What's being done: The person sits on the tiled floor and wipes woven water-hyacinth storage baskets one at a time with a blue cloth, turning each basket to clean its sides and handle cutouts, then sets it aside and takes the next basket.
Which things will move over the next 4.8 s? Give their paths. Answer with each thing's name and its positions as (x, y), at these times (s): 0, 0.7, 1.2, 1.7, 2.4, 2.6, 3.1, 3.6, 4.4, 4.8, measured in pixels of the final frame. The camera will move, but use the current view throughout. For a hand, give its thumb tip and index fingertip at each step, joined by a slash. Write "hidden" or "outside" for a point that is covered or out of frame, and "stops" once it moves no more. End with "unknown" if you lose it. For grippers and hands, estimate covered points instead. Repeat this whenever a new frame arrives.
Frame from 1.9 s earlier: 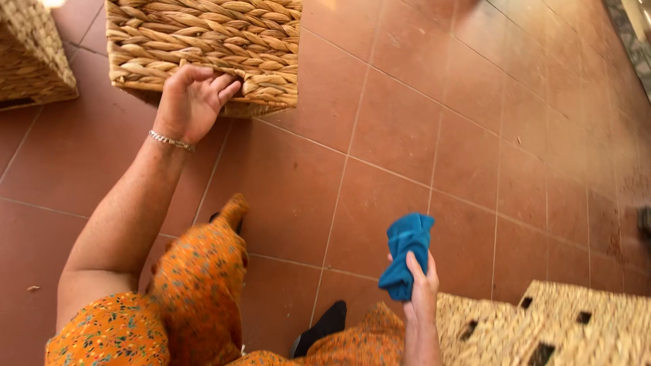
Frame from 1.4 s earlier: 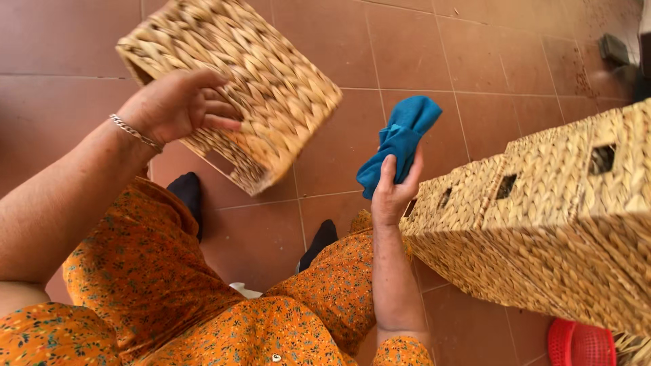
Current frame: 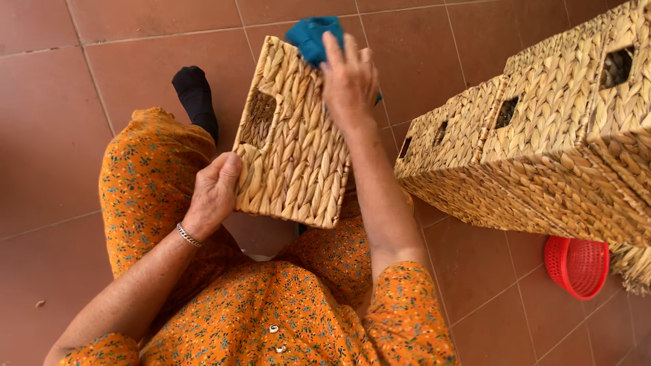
woven water-hyacinth basket: (295, 137) (297, 139) (293, 135) (267, 136) (273, 146) (288, 138) (289, 148) (307, 132) (312, 120) (311, 101)
blue cloth: (315, 39) (291, 39) (265, 171) (248, 155) (261, 114) (256, 197) (292, 72) (292, 95) (292, 68) (286, 112)
left hand: (235, 160)/(245, 170) (233, 159)/(246, 171) (229, 160)/(246, 164) (206, 159)/(220, 162) (213, 165)/(224, 177) (221, 163)/(238, 164) (232, 162)/(247, 168) (257, 150)/(267, 149) (269, 121)/(280, 132) (261, 103)/(278, 120)
right hand: (321, 65)/(327, 33) (301, 69)/(305, 33) (294, 179)/(278, 159) (267, 173)/(256, 153) (277, 137)/(271, 110) (279, 216)/(264, 195) (300, 100)/(300, 70) (316, 113)/(312, 81) (315, 86)/(309, 56) (310, 135)/(295, 101)

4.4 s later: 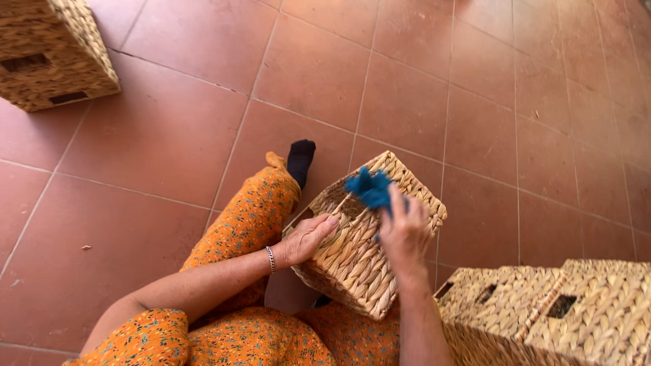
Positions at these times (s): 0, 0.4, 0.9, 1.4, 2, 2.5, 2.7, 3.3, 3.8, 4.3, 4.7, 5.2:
woven water-hyacinth basket: (366, 236) (373, 220) (365, 228) (374, 219) (373, 217) (359, 227) (372, 224) (345, 236) (347, 240) (352, 232) (349, 246) (338, 241)
blue cloth: (371, 189) (350, 219) (421, 155) (354, 238) (350, 237) (423, 163) (364, 216) (398, 195) (355, 225) (307, 270) (402, 194) (418, 218)
left hand: (331, 218)/(333, 230) (334, 202)/(337, 220) (344, 213)/(342, 224) (341, 207)/(344, 221) (337, 202)/(343, 213) (335, 205)/(344, 213) (331, 207)/(339, 218) (282, 226)/(285, 242) (285, 233)/(292, 241) (286, 223)/(287, 238) (288, 236)/(286, 250) (323, 187)/(331, 192)
right hand: (382, 211)/(390, 188) (359, 248)/(363, 216) (417, 173)/(431, 153) (366, 262)/(369, 234) (358, 264)/(360, 235) (417, 185)/(434, 165) (370, 253)/(374, 218) (395, 205)/(412, 187) (370, 248)/(377, 229) (322, 302)/(326, 275) (398, 212)/(420, 198) (425, 227)/(436, 214)

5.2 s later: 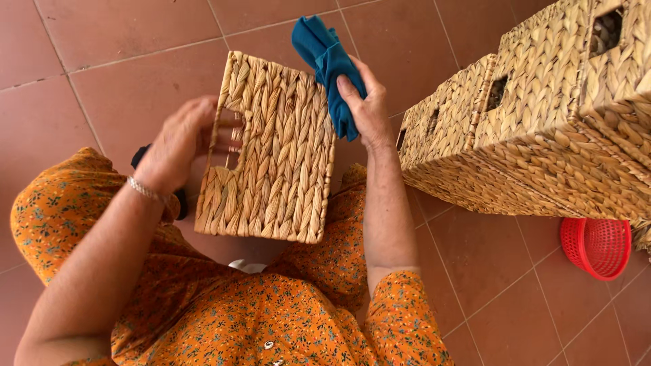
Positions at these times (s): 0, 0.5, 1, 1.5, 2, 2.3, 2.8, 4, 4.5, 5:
woven water-hyacinth basket: (267, 147) (288, 149) (269, 127) (273, 126) (269, 141) (271, 127) (266, 142) (270, 145) (272, 139) (278, 107)
blue cloth: (330, 71) (385, 75) (299, 141) (235, 191) (274, 79) (227, 206) (283, 59) (243, 196) (329, 53) (248, 129)
left hand: (204, 105)/(224, 104) (238, 76)/(255, 87) (203, 142)/(214, 152) (204, 176)/(214, 188) (205, 177)/(217, 187) (206, 177)/(216, 188) (202, 176)/(214, 195) (216, 165)/(216, 176) (223, 141)/(227, 159) (217, 115)/(224, 125)
right hand: (340, 76)/(346, 55) (394, 88)/(395, 71) (310, 144)/(312, 125) (249, 213)/(237, 195) (279, 105)/(275, 84) (256, 212)/(234, 204) (271, 69)/(271, 53) (266, 213)/(253, 200) (322, 79)/(330, 55) (278, 141)/(262, 122)

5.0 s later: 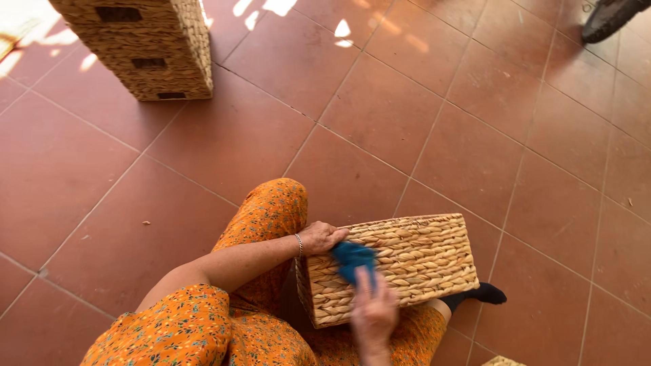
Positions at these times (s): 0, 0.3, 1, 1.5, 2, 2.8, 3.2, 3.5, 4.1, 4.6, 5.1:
blue cloth: (355, 260) (463, 246) (455, 240) (324, 266) (442, 236) (435, 238) (360, 253) (458, 237) (421, 240) (330, 265) (453, 236)
right hand: (365, 289)/(369, 268) (445, 259)/(465, 249) (440, 257)/(459, 243) (333, 288)/(333, 268) (426, 257)/(443, 243) (418, 259)/(436, 244) (366, 277)/(374, 256) (442, 252)/(460, 239) (418, 263)/(430, 246) (329, 286)/(333, 267) (436, 252)/(455, 240)

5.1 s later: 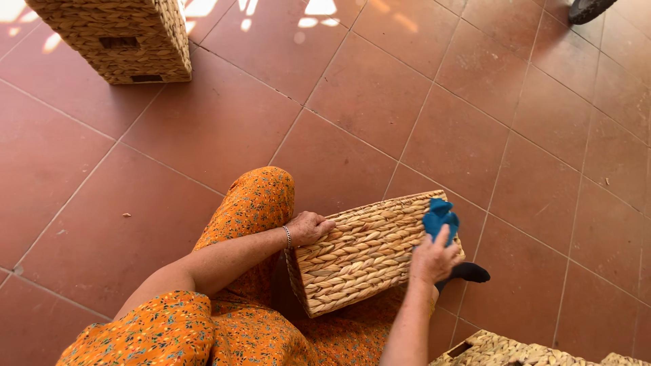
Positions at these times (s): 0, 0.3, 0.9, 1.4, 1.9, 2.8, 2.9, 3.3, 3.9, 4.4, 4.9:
woven water-hyacinth basket: (371, 252) (379, 249) (371, 253) (371, 255) (372, 255) (363, 260) (368, 267) (356, 258) (360, 265) (361, 263) (356, 264)
blue cloth: (440, 221) (318, 254) (409, 224) (394, 234) (307, 273) (288, 294) (315, 279) (448, 247) (379, 259) (323, 263) (436, 257)
left hand: (336, 223)/(329, 230) (332, 209)/(321, 234) (331, 212)/(323, 231) (331, 228)/(324, 236) (313, 225)/(303, 242) (304, 230)/(296, 242) (306, 231)/(293, 245) (305, 230)/(289, 246) (307, 230)/(292, 243) (302, 215)/(297, 237) (308, 225)/(298, 243)
right hand: (423, 236)/(442, 224) (320, 274)/(323, 256) (392, 246)/(408, 231) (392, 256)/(404, 240) (315, 301)/(315, 279) (300, 319)/(294, 299) (328, 300)/(327, 282) (442, 242)/(464, 233) (382, 280)/(389, 267) (322, 289)/(325, 271) (425, 258)/(443, 248)

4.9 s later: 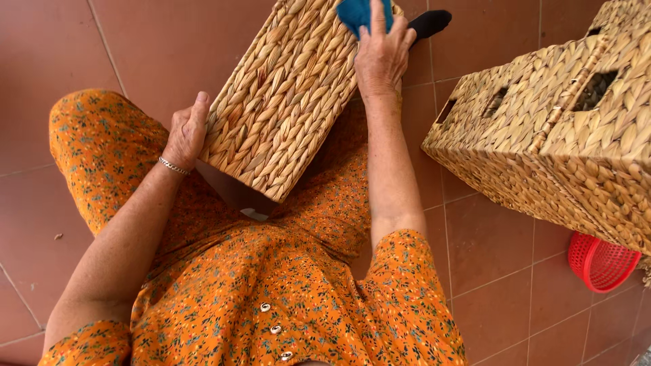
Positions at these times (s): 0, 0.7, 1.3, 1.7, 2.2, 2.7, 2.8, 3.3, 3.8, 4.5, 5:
woven water-hyacinth basket: (290, 94) (290, 96) (284, 86) (306, 93) (336, 57) (302, 85) (301, 77) (289, 85) (303, 81) (301, 72) (296, 77)
blue cloth: (362, 14) (322, 39) (334, 95) (371, 115) (345, 179) (364, 125) (265, 145) outside (264, 100) (234, 116) (288, 79)
left hand: (201, 94)/(217, 119) (208, 106)/(216, 116) (268, 13)/(265, 24) (301, 9)/(298, 34) (235, 96)/(259, 83) (191, 152)/(212, 124) (197, 121)/(215, 125) (201, 103)/(214, 133) (202, 102)/(213, 128) (174, 94)/(227, 108) (190, 92)/(205, 119)
right hand: (353, 26)/outside (328, 66)/(332, 41) (330, 122)/(348, 101) (378, 124)/(382, 112) (362, 171)/(368, 149) (350, 177)/(377, 147) (296, 191)/(296, 166) outside (296, 126)/(287, 101) (281, 140)/(257, 117) (296, 129)/(290, 98)

